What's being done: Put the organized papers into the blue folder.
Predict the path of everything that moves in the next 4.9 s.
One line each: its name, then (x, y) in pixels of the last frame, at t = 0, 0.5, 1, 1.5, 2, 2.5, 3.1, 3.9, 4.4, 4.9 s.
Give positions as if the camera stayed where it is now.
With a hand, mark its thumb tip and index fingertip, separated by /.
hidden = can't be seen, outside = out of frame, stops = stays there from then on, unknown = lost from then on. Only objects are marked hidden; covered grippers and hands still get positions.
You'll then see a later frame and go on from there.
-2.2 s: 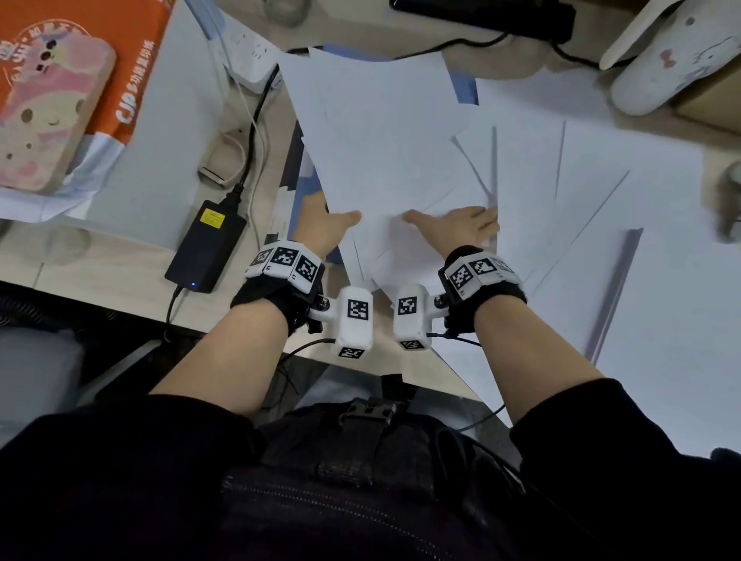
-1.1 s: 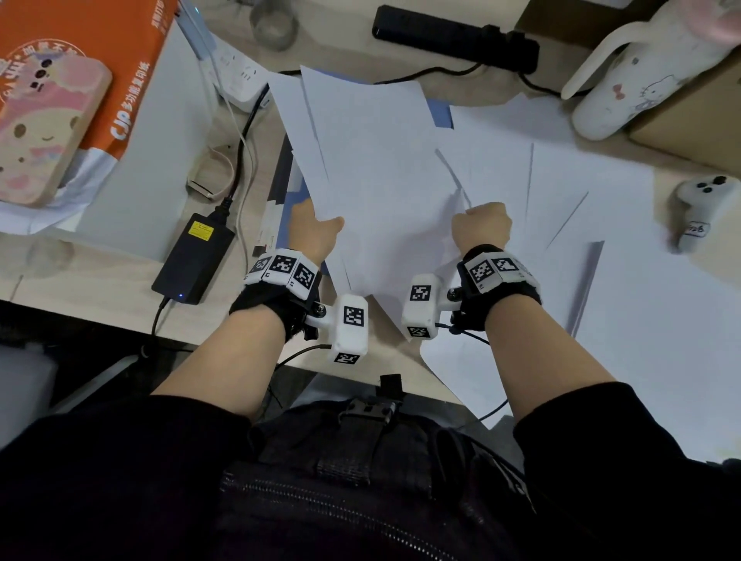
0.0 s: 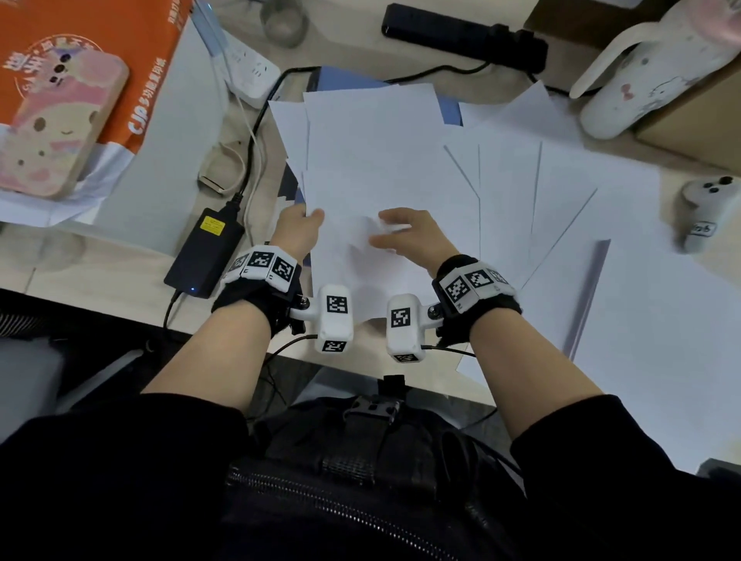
stack of white paper sheets: (376, 197) (379, 198) (381, 202) (354, 194) (356, 189) (349, 183) (374, 188) (397, 193) (394, 189) (390, 154)
left hand: (321, 210)/(325, 219) (333, 269)/(323, 269) (324, 233)/(313, 247) (263, 213)/(267, 222) (286, 214)/(285, 191) (284, 165)/(283, 143) (313, 163)/(312, 132) (305, 179)/(292, 178) (339, 188)/(330, 177) (331, 172)/(319, 159)
right hand: (368, 241)/(377, 221) (369, 257)/(381, 269) (380, 261)/(388, 263) (393, 241)/(402, 234) (398, 218)/(410, 206) (385, 152)/(443, 122) (397, 171)/(436, 132) (451, 179)/(450, 181) (455, 185)/(450, 169) (442, 188)/(440, 176)

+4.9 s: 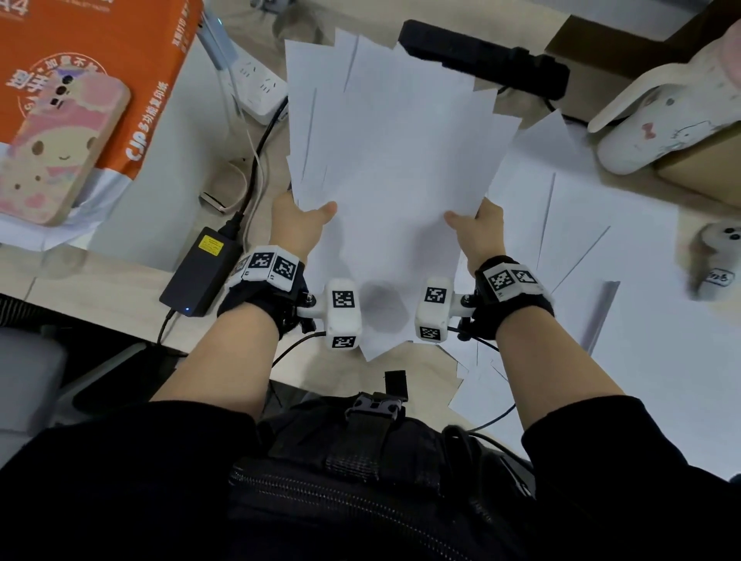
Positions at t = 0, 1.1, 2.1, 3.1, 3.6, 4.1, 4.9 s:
stack of white paper sheets: (394, 185) (435, 66) (414, 123) (432, 100) (439, 95) (433, 131) (492, 111)
left hand: (332, 203)/(320, 187) (345, 119)/(291, 98) (363, 106)/(323, 85) (368, 88)/(346, 45) (373, 102)/(357, 73) (380, 149)/(372, 105) (410, 142)/(405, 119)
right hand: (445, 220)/(444, 208) (486, 150)/(502, 146) (470, 160)/(479, 131) (477, 149)/(491, 116) (476, 156)/(494, 115) (463, 173)/(481, 128) (508, 188)/(517, 173)

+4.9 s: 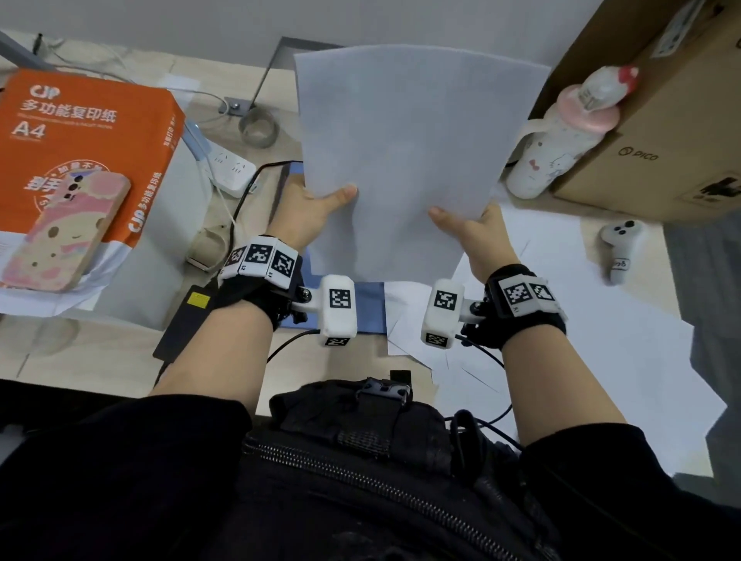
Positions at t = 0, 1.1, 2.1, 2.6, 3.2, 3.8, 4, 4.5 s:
stack of white paper sheets: (405, 160) (512, 293) (446, 276) (451, 263) (454, 265) (432, 300) (429, 297) (440, 271)
left hand: (352, 187)/(346, 173) (425, 294)/(393, 276) (350, 274)/(333, 257) (357, 235)/(336, 232) (312, 232)/(327, 227) (359, 276)/(344, 255) (363, 269)/(360, 264) (366, 243)/(360, 242)
right hand: (430, 211)/(435, 200) (534, 316)/(542, 314) (471, 293)/(474, 292) (475, 279)/(478, 278) (477, 283)/(483, 282) (456, 313)/(465, 319) (454, 310)/(463, 318) (469, 287)/(470, 287)

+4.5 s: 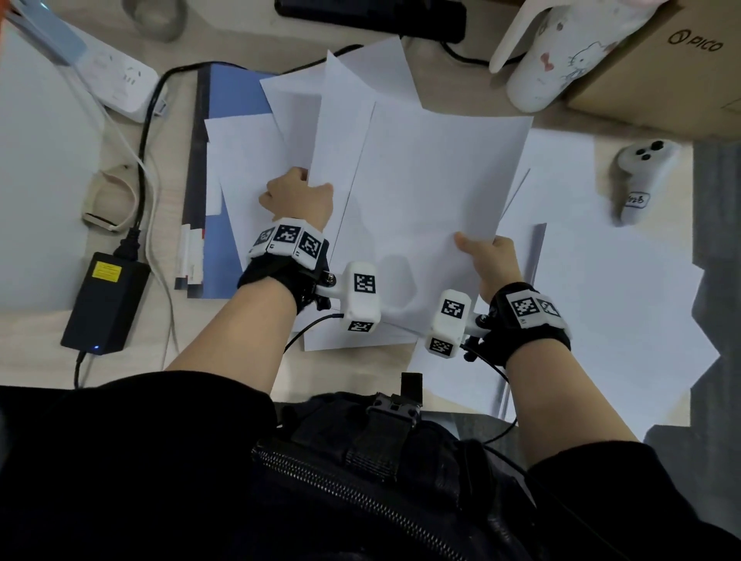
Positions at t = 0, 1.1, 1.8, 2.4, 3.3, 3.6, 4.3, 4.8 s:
stack of white paper sheets: (417, 220) (351, 229) (332, 230) (334, 184) outside outside (320, 97) (326, 111)
left hand: (322, 186)/(315, 182) (270, 207)/(268, 209) (280, 218)/(239, 187) (259, 196)/(242, 189) (220, 94)/(182, 35) (199, 60)/(165, 8) (218, 55)/(195, 21) (260, 106)/(236, 59)
right hand: (451, 239)/(453, 238) (398, 248)/(399, 244) (384, 237)/(382, 223) (399, 205)/(389, 200) (452, 63)/(444, 27) (446, 70)/(449, 34) (401, 124)/(413, 90) (386, 140)/(395, 91)

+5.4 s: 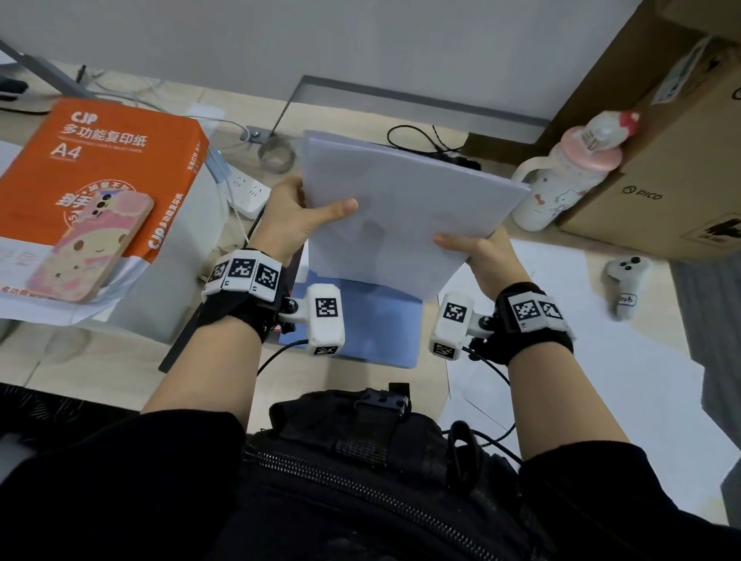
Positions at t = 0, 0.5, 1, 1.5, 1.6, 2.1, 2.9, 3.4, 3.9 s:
stack of white paper sheets: (399, 214) (403, 217) (403, 211) (410, 216) (410, 232) (470, 248) (605, 405) (596, 415) (594, 414)
left hand: (362, 204)/(345, 179) (371, 198)/(359, 182) (381, 158)/(361, 158) (374, 214)/(366, 185) (374, 232)/(367, 205) (427, 249)/(421, 241) (564, 383)/(570, 365) (553, 378)/(538, 356) (583, 385)/(560, 375)
right hand: (431, 242)/(437, 213) (428, 240)/(437, 212) (438, 219)/(446, 191) (440, 233)/(447, 206) (439, 245)/(444, 220) (510, 282)/(508, 278) (669, 429)/(673, 421) (664, 445)/(667, 435) (636, 442)/(654, 432)

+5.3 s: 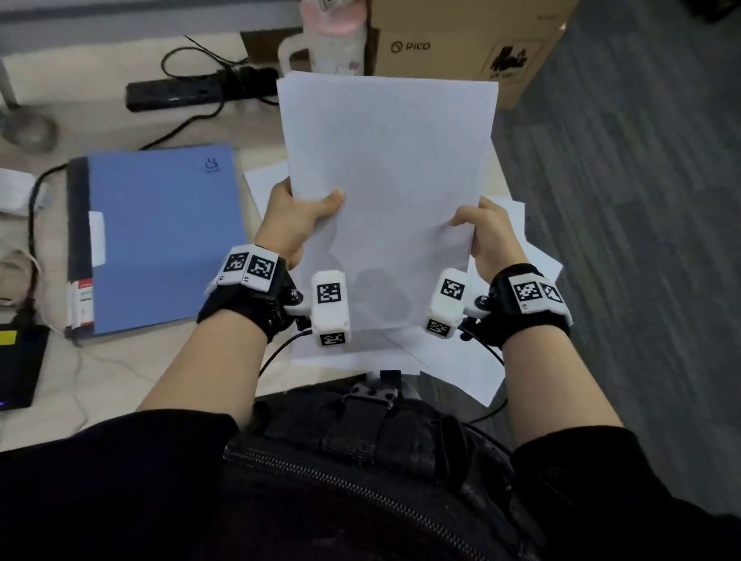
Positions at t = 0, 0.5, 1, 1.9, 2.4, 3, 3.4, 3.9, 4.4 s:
stack of white paper sheets: (388, 199) (344, 185) (342, 211) (338, 212) (335, 207) (344, 208) (336, 199) (334, 194) (303, 163)
left hand: (342, 194)/(333, 179) (294, 206)/(283, 184) (304, 224)/(290, 190) (250, 134)/(278, 145) (256, 123)/(273, 143) (305, 231)/(293, 198) (290, 221)/(277, 196) (292, 222)/(274, 189) (268, 201)/(248, 187)
right hand: (451, 223)/(457, 213) (401, 218)/(402, 202) (380, 235)/(384, 213) (380, 240)/(385, 212) (375, 235)/(379, 207) (375, 235)/(378, 208) (366, 224)/(370, 198) (361, 225)/(365, 193) (336, 218)/(341, 196)

